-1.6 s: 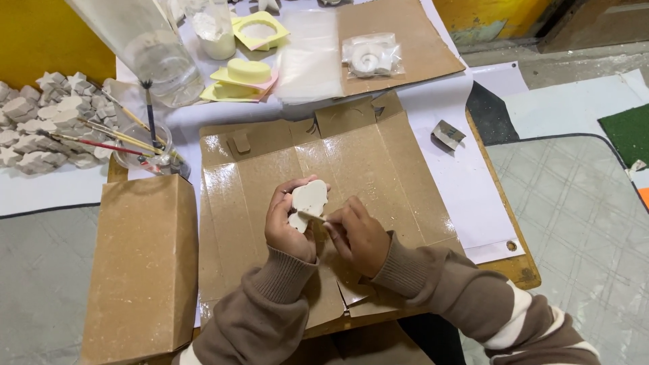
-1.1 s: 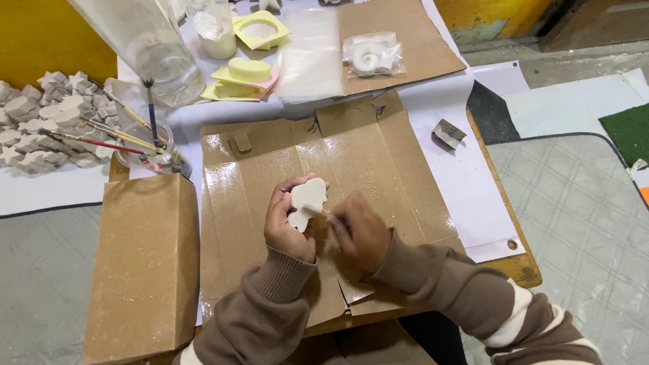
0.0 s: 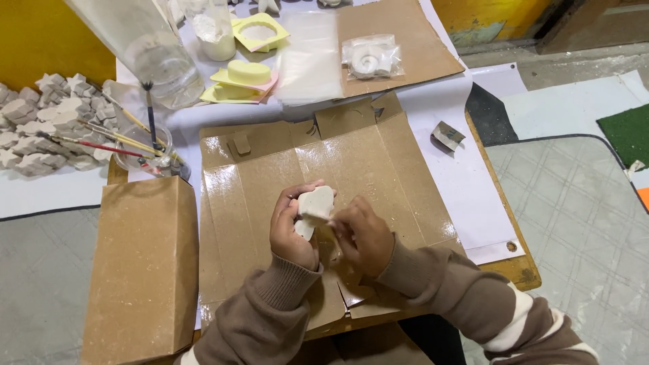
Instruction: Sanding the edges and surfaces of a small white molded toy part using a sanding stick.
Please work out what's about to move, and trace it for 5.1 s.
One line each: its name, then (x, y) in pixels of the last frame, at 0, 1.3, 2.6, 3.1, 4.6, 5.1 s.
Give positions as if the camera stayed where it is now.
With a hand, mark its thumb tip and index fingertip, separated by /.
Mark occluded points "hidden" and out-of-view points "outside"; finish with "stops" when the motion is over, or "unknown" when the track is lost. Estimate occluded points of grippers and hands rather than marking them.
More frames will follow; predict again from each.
white molded toy part: (314, 208) (309, 209) (298, 204) (304, 206) (309, 204) (311, 202)
thin wooden sanding stick: (327, 220) (332, 208) (345, 198) (336, 194) (337, 194) (333, 207)
left hand: (297, 205)/(311, 193) (291, 205)/(305, 191) (280, 194)/(297, 181) (287, 197)/(303, 184) (298, 195)/(315, 193) (293, 187)/(310, 189)
right hand: (334, 226)/(337, 224) (341, 215)/(345, 215) (356, 195)/(357, 195) (349, 199)/(344, 192) (352, 193)/(345, 192) (350, 210)/(339, 209)

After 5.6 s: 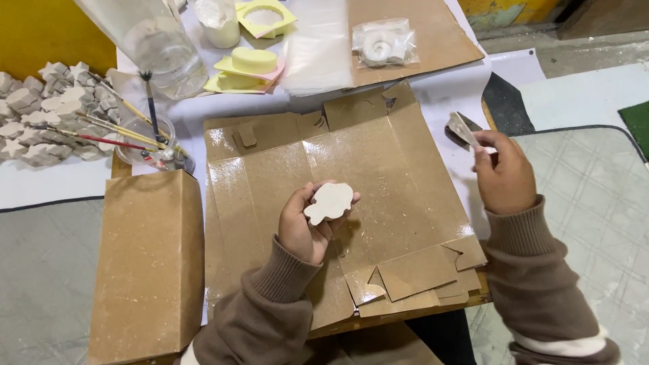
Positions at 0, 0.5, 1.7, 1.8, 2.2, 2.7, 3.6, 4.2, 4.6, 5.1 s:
white molded toy part: (330, 203) (331, 203) (334, 210) (334, 209) (332, 209) (335, 221) (350, 210) (345, 205) (346, 205) (341, 203)
thin wooden sanding stick: (469, 137) (457, 161) (384, 214) (377, 245) (363, 265) (399, 215) (379, 191) (363, 195) (364, 192) (361, 203)
left hand: (310, 186)/(334, 184) (314, 187)/(335, 183) (316, 194)/(336, 186) (313, 193)/(333, 185) (309, 195)/(329, 186) (329, 231)/(315, 186) (365, 226)/(345, 184) (352, 217)/(336, 179) (349, 223)/(337, 177) (343, 217)/(332, 175)
right hand: (481, 146)/(475, 138) (471, 176)/(466, 163) (371, 207)/(376, 159) (360, 232)/(353, 179) (346, 273)/(332, 210) (360, 233)/(358, 187) (387, 195)/(376, 178) (380, 197)/(369, 191) (381, 196)/(369, 188) (379, 206)/(368, 200)

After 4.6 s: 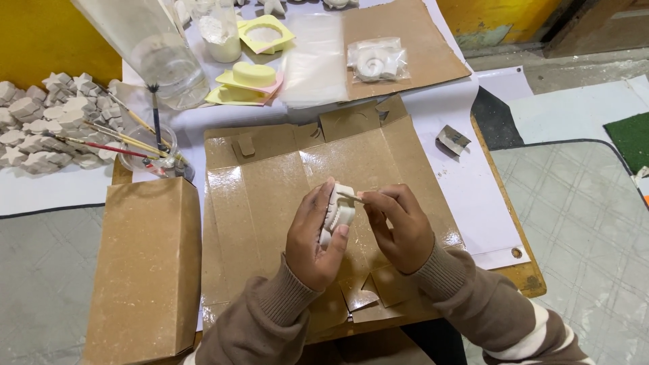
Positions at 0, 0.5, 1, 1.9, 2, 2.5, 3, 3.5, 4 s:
white molded toy part: (339, 210) (334, 208) (334, 207) (352, 218) (352, 219) (349, 216) (350, 217) (347, 216) (344, 213)
thin wooden sanding stick: (356, 199) (353, 209) (349, 201) (364, 190) (364, 190) (363, 197) (363, 202) (360, 214) (353, 220)
left hand: (341, 227)/(330, 183) (336, 221)/(325, 181) (334, 220)/(333, 178) (368, 261)/(348, 189) (368, 260)/(348, 190) (367, 253)/(344, 186) (368, 261)/(350, 189) (366, 257)/(345, 188) (361, 251)/(340, 185)
right hand: (372, 202)/(361, 195) (371, 212)/(359, 206) (365, 206)/(355, 200) (381, 198)/(369, 187) (384, 199)/(370, 187) (382, 207)/(369, 195) (385, 209)/(370, 199) (384, 215)/(367, 208) (381, 222)/(365, 217)

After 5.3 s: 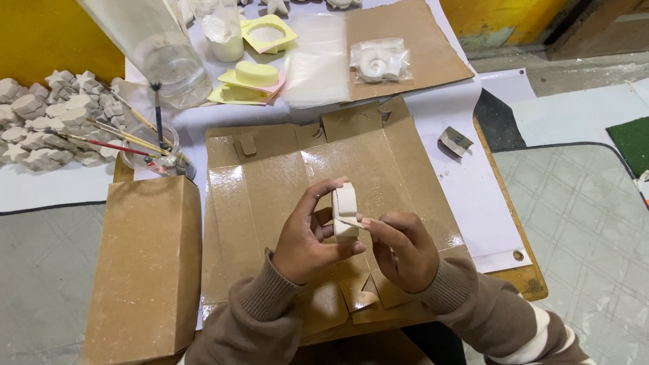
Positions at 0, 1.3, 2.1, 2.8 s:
white molded toy part: (345, 211) (343, 218) (343, 291) hidden
thin wooden sanding stick: (356, 224) (379, 198) (364, 205) (345, 203)
left hand: (364, 249)/(339, 185) (294, 195)/(361, 201) (311, 203)/(338, 212) (336, 205)/(344, 199)
right hand: (382, 227)/(366, 220) (392, 212)/(385, 194) (382, 212)/(371, 201) (353, 209)/(344, 193)

